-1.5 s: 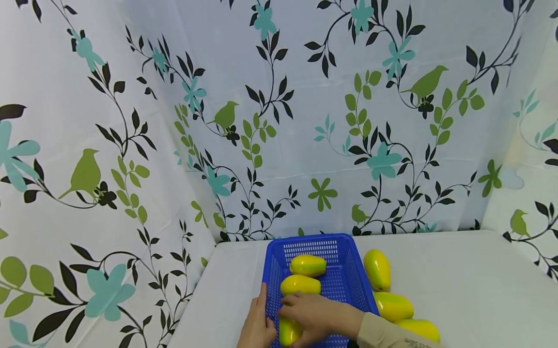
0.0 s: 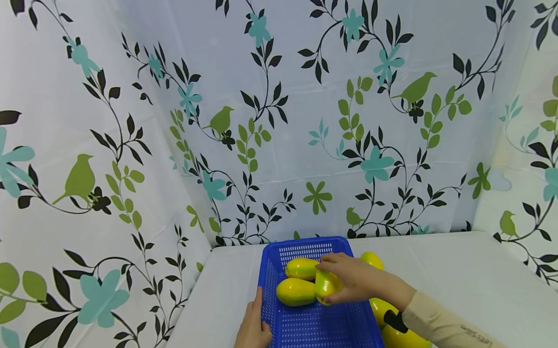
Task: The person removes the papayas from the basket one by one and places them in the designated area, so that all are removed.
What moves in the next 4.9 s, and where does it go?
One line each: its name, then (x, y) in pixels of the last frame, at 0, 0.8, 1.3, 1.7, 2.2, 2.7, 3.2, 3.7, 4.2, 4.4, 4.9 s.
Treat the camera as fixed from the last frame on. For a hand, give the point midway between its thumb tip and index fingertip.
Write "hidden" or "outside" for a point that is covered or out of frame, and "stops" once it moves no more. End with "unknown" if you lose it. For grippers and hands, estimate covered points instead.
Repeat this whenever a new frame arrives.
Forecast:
yellow papaya: (329, 285) (354, 272) (369, 266) (379, 264) (389, 266) (394, 271) (394, 274) (397, 278) stops
right hand: (315, 283) (340, 269) (356, 264) (366, 264) (376, 267) (382, 271) (382, 272) (378, 268) (364, 256) (357, 254) (336, 256)

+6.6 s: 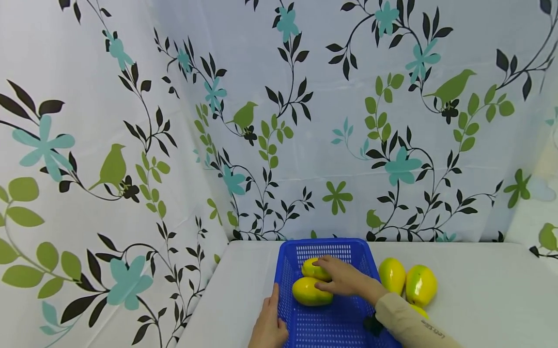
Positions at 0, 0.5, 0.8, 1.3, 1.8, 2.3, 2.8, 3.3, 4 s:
yellow papaya: (312, 292) (312, 292) (312, 292) (310, 296) (310, 299) (308, 299) (311, 291) (317, 285) (324, 274)
right hand: (309, 275) (305, 277) (303, 279) (300, 288) (301, 293) (300, 297) (304, 288) (309, 285) (321, 272)

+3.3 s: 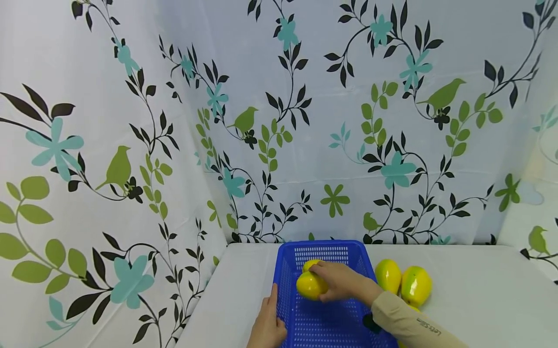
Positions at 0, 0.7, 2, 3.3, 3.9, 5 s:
yellow papaya: (315, 285) (322, 274) (403, 256) (434, 264) (433, 269) (442, 266)
right hand: (308, 284) (319, 272) (396, 253) (431, 263) (429, 267) (381, 247)

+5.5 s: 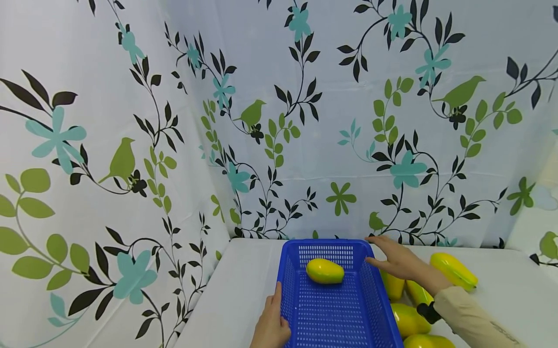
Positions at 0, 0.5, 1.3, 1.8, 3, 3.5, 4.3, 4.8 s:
yellow papaya: (325, 272) (325, 272) (325, 272) (325, 272) (323, 277) (323, 270) (340, 264) (363, 263)
right hand: (361, 249) (340, 252) (324, 250) (308, 251) (312, 275) (314, 267) (333, 260) (355, 259)

